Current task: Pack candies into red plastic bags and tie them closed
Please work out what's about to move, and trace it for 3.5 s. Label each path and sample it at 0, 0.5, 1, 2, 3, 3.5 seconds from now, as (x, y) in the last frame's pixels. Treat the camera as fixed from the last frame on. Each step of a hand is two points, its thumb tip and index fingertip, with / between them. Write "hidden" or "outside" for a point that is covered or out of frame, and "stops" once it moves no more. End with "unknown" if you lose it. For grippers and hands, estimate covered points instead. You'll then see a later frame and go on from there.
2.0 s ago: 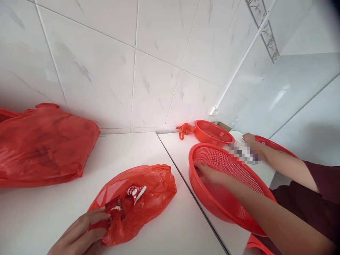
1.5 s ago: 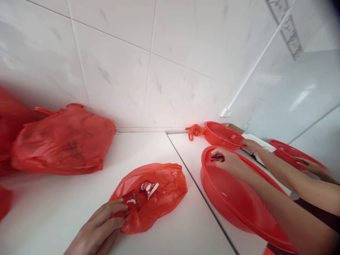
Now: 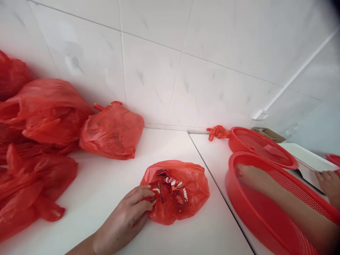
red plastic bag: (175, 191) (173, 192) (176, 196) (179, 183) (174, 197) (173, 196)
left hand: (147, 211)/(153, 213) (150, 214)/(151, 220) (148, 218)/(161, 217) (153, 115)/(150, 102) (180, 165)/(181, 165) (174, 163)/(171, 168)

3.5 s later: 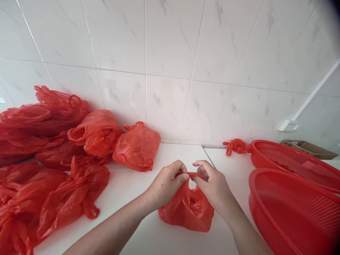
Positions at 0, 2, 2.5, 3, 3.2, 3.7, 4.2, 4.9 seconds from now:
red plastic bag: (187, 205) outside outside hidden hidden hidden hidden hidden
red plastic bag: (237, 147) (237, 147) (237, 147) (237, 147) (237, 147) (237, 147) (226, 145) (196, 187)
left hand: (186, 173)/(184, 178) (101, 182)/(101, 183) (83, 201)/(84, 181) (123, 178)/(129, 167) (166, 175)/(169, 166) (181, 191)/(186, 180) (181, 184)/(184, 171) (182, 185)/(177, 163)

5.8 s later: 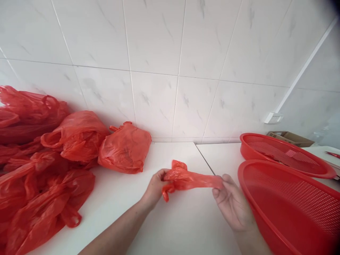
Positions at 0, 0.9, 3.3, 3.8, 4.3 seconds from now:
red plastic bag: (189, 179) (194, 180) (172, 195) (163, 175) (164, 179)
large red plastic colander: (292, 207) (292, 207) (292, 207) (279, 210) (265, 214)
left hand: (175, 186)/(174, 176) (159, 167)/(160, 172) (172, 219)/(185, 213) (181, 197)/(188, 194) (213, 209)/(215, 180)
right hand: (221, 181)/(225, 180) (210, 183)/(210, 191) (219, 200)/(206, 193) unknown

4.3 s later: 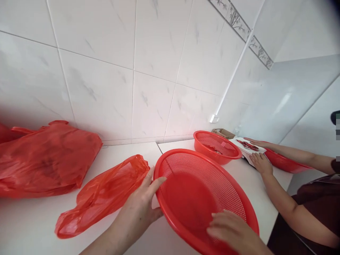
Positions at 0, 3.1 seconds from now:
large red plastic colander: (205, 198) (224, 205)

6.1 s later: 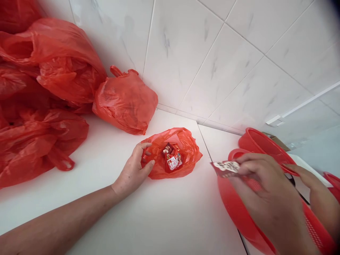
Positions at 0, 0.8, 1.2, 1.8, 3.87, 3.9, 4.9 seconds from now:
red plastic bag: (173, 153) (172, 154) (174, 155) (178, 154) (181, 148) (182, 150) (187, 148)
red and white wrapped candy: (226, 167) (175, 163) (175, 163) (175, 163) hidden hidden hidden
left hand: (152, 160)/(152, 146) (154, 169)/(155, 144) (147, 165)/(158, 145) (158, 128)/(163, 111) unknown
right hand: (235, 170)/(239, 174) (205, 151)/(194, 147) unknown

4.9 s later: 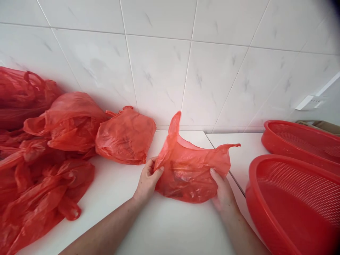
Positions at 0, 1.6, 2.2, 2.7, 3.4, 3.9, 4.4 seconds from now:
red plastic bag: (190, 171) (182, 185) (198, 202) (188, 217) (189, 228) stops
left hand: (165, 166)/(163, 161) (167, 181)/(172, 175) (168, 178)/(171, 169) (175, 177)/(185, 188) (197, 209)/(194, 191) (176, 176)/(183, 188) (177, 179)/(181, 191)

